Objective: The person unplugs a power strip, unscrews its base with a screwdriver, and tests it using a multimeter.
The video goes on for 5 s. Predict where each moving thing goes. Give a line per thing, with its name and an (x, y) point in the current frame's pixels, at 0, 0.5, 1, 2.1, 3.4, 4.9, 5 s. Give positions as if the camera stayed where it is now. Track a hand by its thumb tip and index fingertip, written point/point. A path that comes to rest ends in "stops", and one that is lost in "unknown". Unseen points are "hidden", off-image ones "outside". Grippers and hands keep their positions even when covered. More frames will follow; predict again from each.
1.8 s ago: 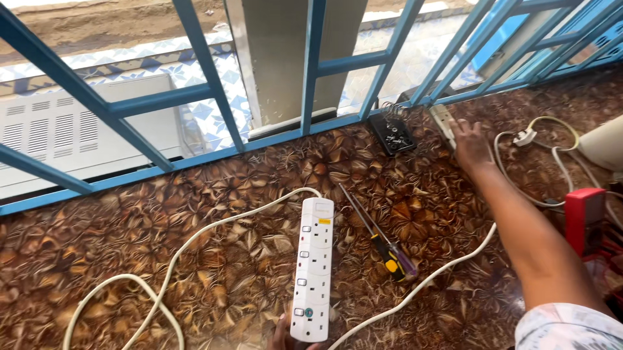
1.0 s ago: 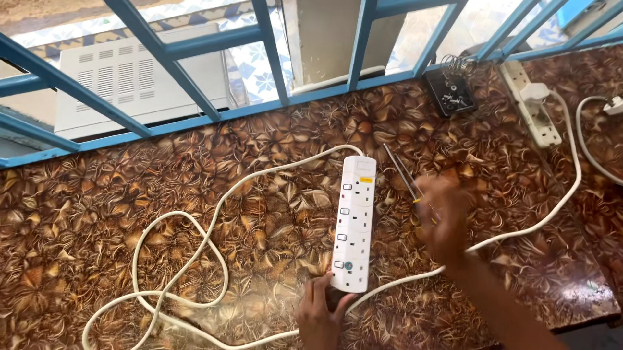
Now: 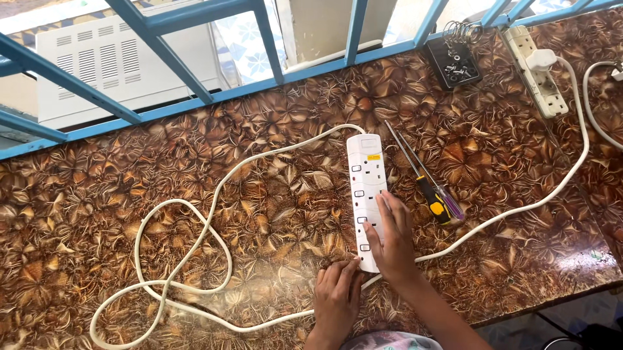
right hand: (366, 223)/(379, 195) (363, 215)/(373, 184) (370, 216)/(357, 191) (366, 208)/(363, 182) (364, 182)/(358, 161) (377, 178)/(357, 163) (382, 183)/(361, 160)

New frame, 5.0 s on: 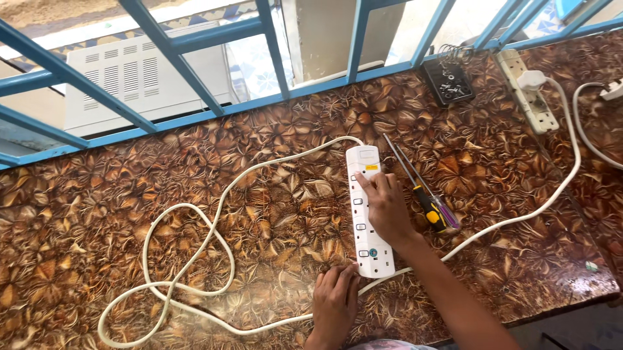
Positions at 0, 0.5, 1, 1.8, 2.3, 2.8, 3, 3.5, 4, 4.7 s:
white plug with cord: (531, 80) (531, 80) (536, 77) (530, 80) (532, 80) (556, 73) (557, 76) (508, 176) (488, 194) (488, 192)
left hand: (357, 278)/(357, 266) (356, 279)/(355, 267) (357, 277)/(358, 266) (355, 275)/(358, 266) (355, 275)/(357, 267) (356, 276)/(357, 267) (356, 276)/(358, 270) (354, 278)/(356, 270) (352, 276)/(354, 269) (390, 234)/(365, 198)
right hand: (378, 194)/(358, 171) (434, 194)/(426, 184) (533, 84)/(558, 76) (515, 81)/(542, 75) (518, 80)/(544, 80) (549, 66)/(558, 76) (552, 71)/(558, 78) (498, 185)/(524, 166) (487, 225)/(504, 207) (464, 258)/(470, 243)

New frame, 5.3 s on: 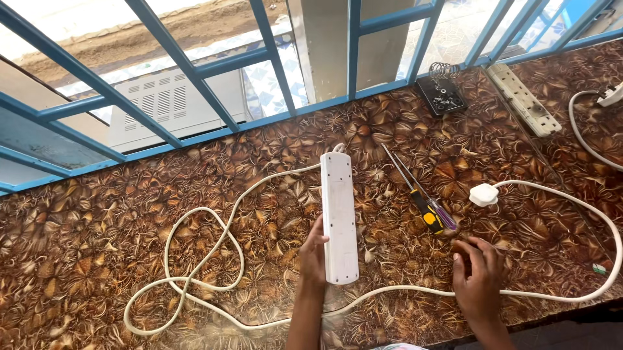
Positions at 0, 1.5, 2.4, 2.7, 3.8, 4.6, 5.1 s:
white power strip: (340, 218) (363, 256) (345, 252) (351, 249) (345, 250) stops
purple-handled screwdriver: (429, 199) (429, 199) (429, 199) (429, 199) (424, 200) (451, 190) (437, 223)
left hand: (330, 238)/(335, 210) (251, 215)/(258, 200) (223, 263)/(207, 256) (333, 292)/(304, 250) (316, 298)/(287, 259) stops
right hand: (458, 257)/(460, 243) (424, 280)/(401, 236) (401, 241)/(371, 212) (446, 223)/(443, 204) (441, 220)/(447, 210) (481, 202)/(493, 198) (472, 211)/(483, 199)

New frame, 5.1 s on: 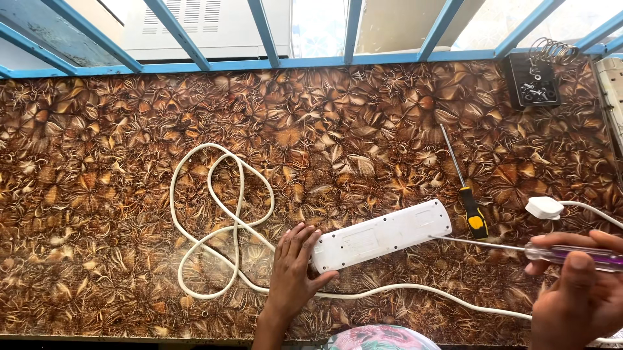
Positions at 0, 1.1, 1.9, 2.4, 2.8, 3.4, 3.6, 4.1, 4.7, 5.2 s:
white power strip: (381, 236) (368, 194) (344, 181) (402, 194) (402, 201) (398, 204) (399, 204) (396, 206) stops
purple-handled screwdriver: (531, 251) (593, 285) (580, 296) (572, 298) (567, 296) (540, 287) (542, 290) (414, 271) (374, 268) (375, 268)
left hand: (338, 273)/(319, 231) (337, 232)/(346, 218) (315, 215)/(343, 203) (386, 243)/(362, 203) (381, 258)/(356, 208) (370, 260)/(346, 216) (371, 262)/(346, 215) (370, 270)/(340, 228) (366, 264)/(341, 231) (367, 266)/(340, 230)
right hand: (588, 251)/(597, 237) outside/(622, 297) outside/(608, 299) outside outside (584, 286)/(613, 279) (588, 291)/(618, 284) (417, 273)/(421, 261) (369, 281)/(389, 282) (370, 279)/(402, 259)

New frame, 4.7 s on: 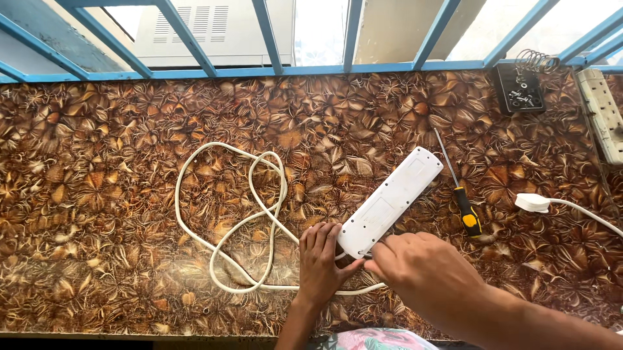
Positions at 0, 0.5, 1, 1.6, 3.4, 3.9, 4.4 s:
purple-handled screwdriver: (371, 254) (372, 254) (373, 254) (376, 258) (509, 251) (515, 253) (515, 253)
right hand: (366, 268)/(385, 268) (367, 266)/(397, 248) (368, 264)/(400, 256) (381, 267)/(395, 266) (513, 274)/(528, 263) outside outside

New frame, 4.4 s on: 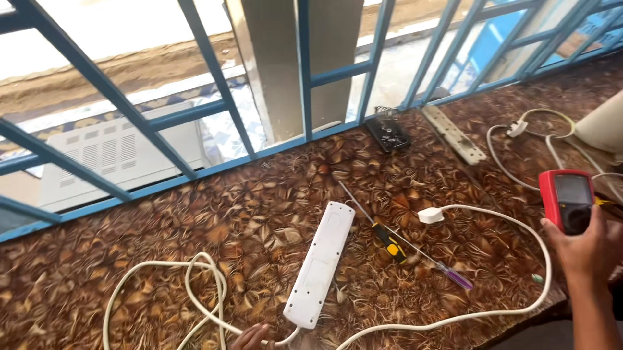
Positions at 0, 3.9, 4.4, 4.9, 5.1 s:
red multimeter: (568, 204) (241, 237) stops
red and black test probes with leads: hidden outside outside outside (552, 345)
left hand: (272, 339)/(267, 324) outside outside outside (358, 315)/(360, 308)

